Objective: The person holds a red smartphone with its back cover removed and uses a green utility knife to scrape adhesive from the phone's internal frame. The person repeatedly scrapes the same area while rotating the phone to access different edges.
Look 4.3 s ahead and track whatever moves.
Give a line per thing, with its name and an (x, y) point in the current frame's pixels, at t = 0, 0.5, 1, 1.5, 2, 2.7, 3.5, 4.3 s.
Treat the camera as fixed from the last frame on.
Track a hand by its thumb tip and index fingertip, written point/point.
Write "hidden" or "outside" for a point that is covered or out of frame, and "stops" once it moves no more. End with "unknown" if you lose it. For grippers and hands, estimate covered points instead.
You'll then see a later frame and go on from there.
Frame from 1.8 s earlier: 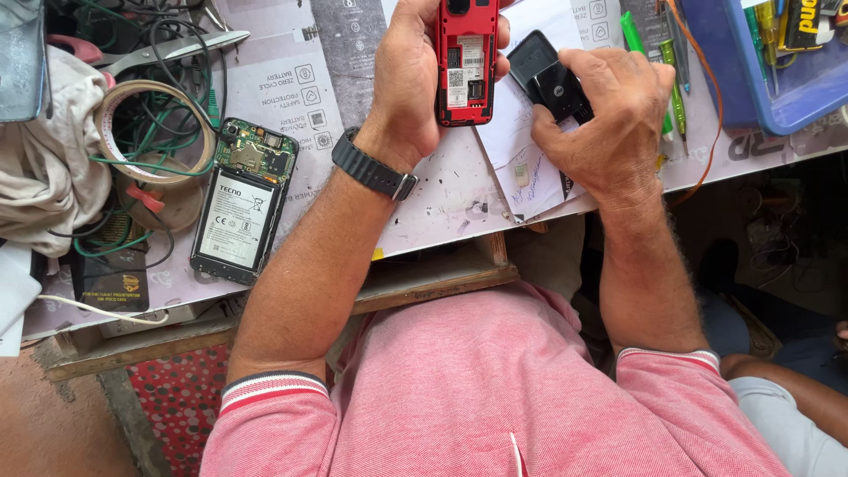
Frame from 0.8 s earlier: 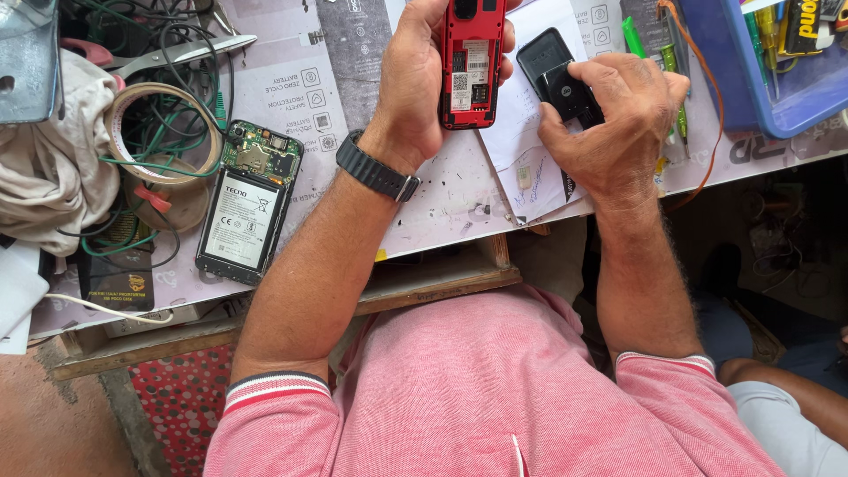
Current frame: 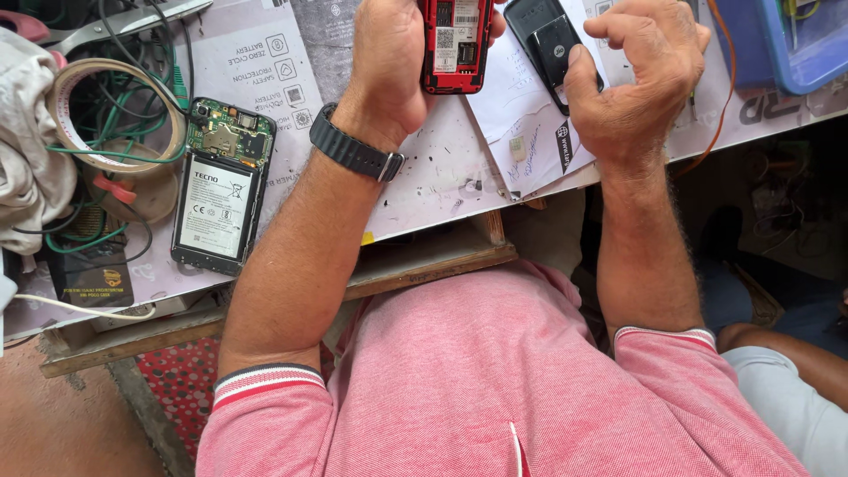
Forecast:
red phone with open back: (457, 27) (456, 12) (454, 10) (456, 11) (457, 12) (457, 11) (461, 7) outside
right hand: (581, 57)/(591, 38) (586, 54)/(588, 42) (591, 49)/(591, 38) (593, 47)/(594, 40) (591, 43)/(594, 40) (591, 44)/(594, 40) (594, 43)/(595, 39) (520, 66)/(549, 22)

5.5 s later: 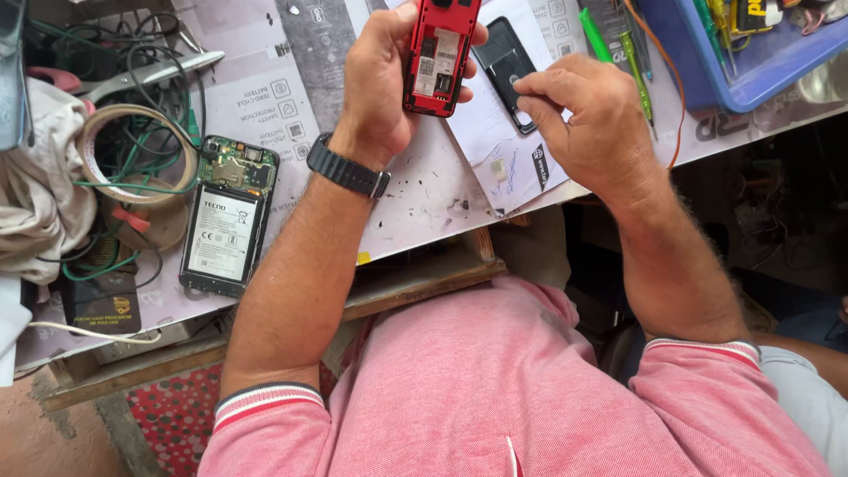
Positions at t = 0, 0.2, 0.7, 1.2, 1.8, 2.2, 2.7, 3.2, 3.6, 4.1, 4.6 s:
red phone with open back: (440, 50) (448, 43) (447, 23) (450, 37) stops
left hand: (404, 8)/(466, 10) outside/(470, 6) outside (409, 3)/outside stops
right hand: (525, 103)/(526, 91) (506, 91)/(522, 63) (554, 36)/(569, 28) (559, 34)/(572, 28) (559, 46)/(569, 46) (563, 46)/(573, 46) (564, 46)/(573, 49) stops

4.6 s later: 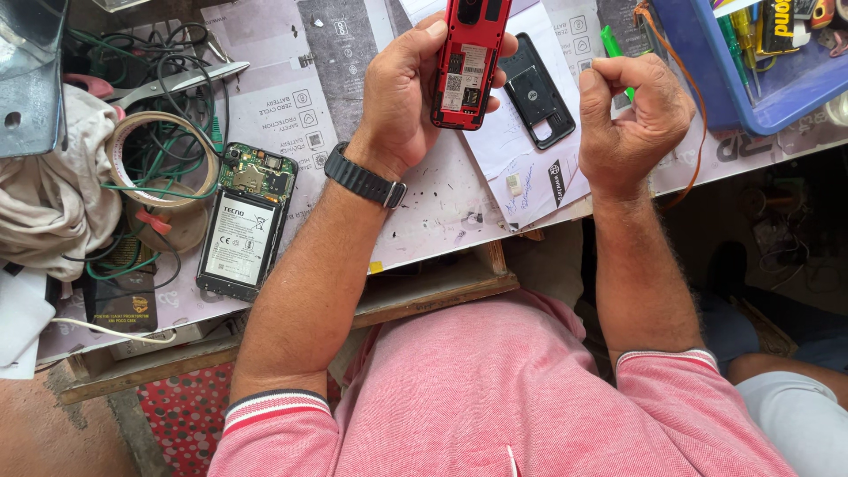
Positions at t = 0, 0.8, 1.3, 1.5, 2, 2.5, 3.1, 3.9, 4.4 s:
red phone with open back: (469, 58) (479, 48) (468, 36) (463, 38) (460, 54) (463, 60) stops
green utility knife: (611, 45) (611, 45) (635, 85) (623, 68) (633, 80) (657, 152) (636, 160) stops
left hand: (432, 25)/(489, 13) (400, 2)/(489, 7) (426, 11)/(483, 5) (428, 12)/(481, 9) (425, 18)/(484, 19) (432, 24)/(490, 27) stops
right hand: (588, 68)/(594, 71) (498, 185)/(498, 164) (630, 113)/(651, 91) (618, 95)/(638, 68) (639, 105)/(630, 54) (608, 128)/(615, 115) (594, 129)/(605, 105) (602, 125)/(611, 102) (600, 123)/(606, 105)

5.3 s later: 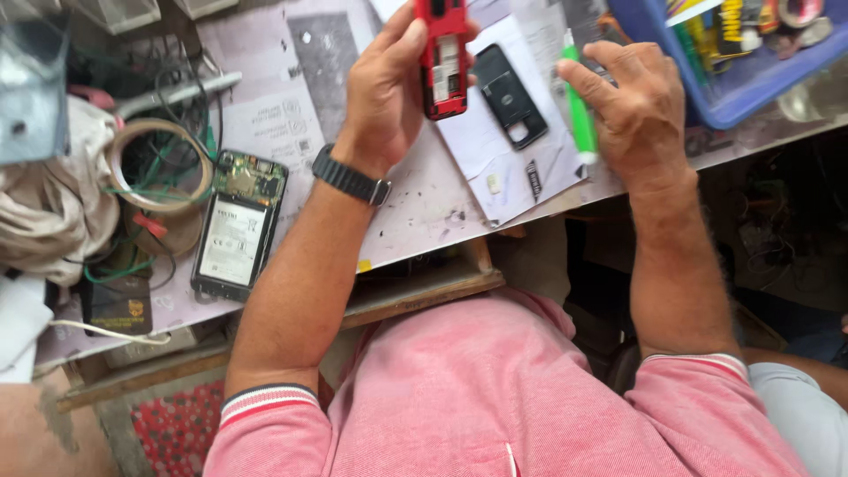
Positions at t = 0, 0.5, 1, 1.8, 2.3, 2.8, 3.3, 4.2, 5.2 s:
red phone with open back: (444, 53) outside outside outside outside outside outside outside outside
green utility knife: (578, 103) (709, 107) stops
left hand: (413, 21)/outside outside outside outside outside outside outside outside outside
right hand: (591, 76)/(565, 55) (474, 24)/outside outside (432, 15)/outside (421, 17)/outside (459, 5)/outside (480, 1)/outside outside outside

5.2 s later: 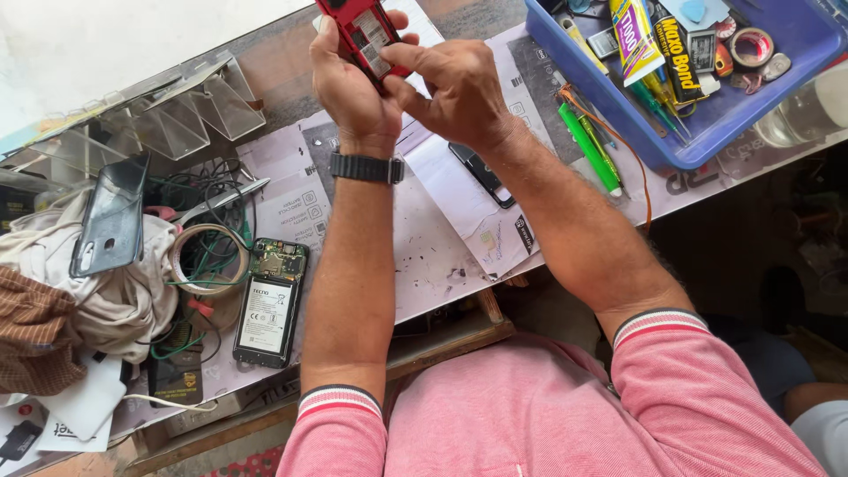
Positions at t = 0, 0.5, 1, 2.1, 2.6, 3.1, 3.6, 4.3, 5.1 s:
red phone with open back: (367, 32) (369, 43) (373, 66) (359, 42) (362, 45) (364, 50) (371, 60) (377, 59) (383, 61)
left hand: (326, 26)/(366, 7) (325, 44)/(363, 23) (282, 70)/(343, 24) (244, 62)/outside (250, 59)/outside (253, 53)/(344, 4) (270, 50)/(361, 20) (282, 48)/(378, 2) (292, 46)/(384, 8)
right hand: (390, 80)/(388, 54) (380, 88)/(376, 61) (495, 106)/(442, 103) outside/(496, 10) outside/(491, 11) outside/(500, 14) outside/(496, 14) outside/(475, 9) outside/(484, 14)

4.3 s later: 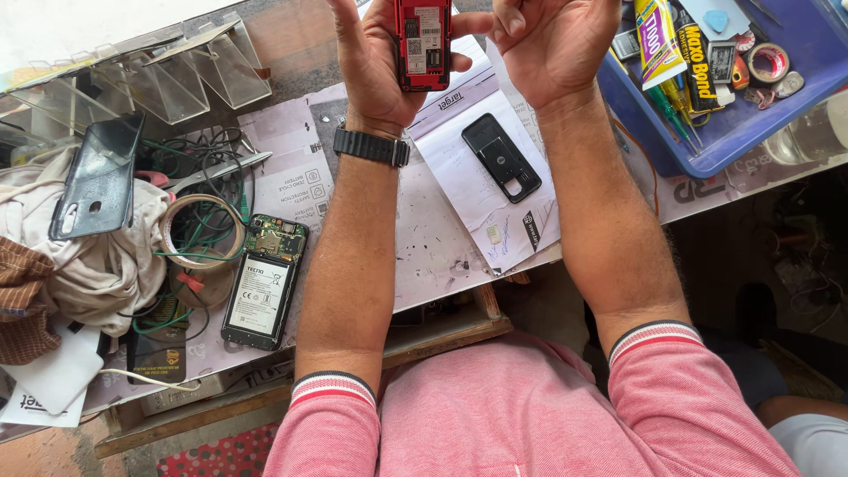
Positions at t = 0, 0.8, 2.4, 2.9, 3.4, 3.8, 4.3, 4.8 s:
red phone with open back: (423, 36) (427, 39) (425, 66) (388, 98) (399, 110) (405, 103) (404, 111) (405, 120)
left hand: (326, 10)/outside (336, 9)/outside (380, 18)/(424, 26) (322, 82)/(361, 82) (342, 88)/(407, 86) (348, 81)/(414, 71) (362, 85)/(416, 82) (362, 95)/(415, 87)

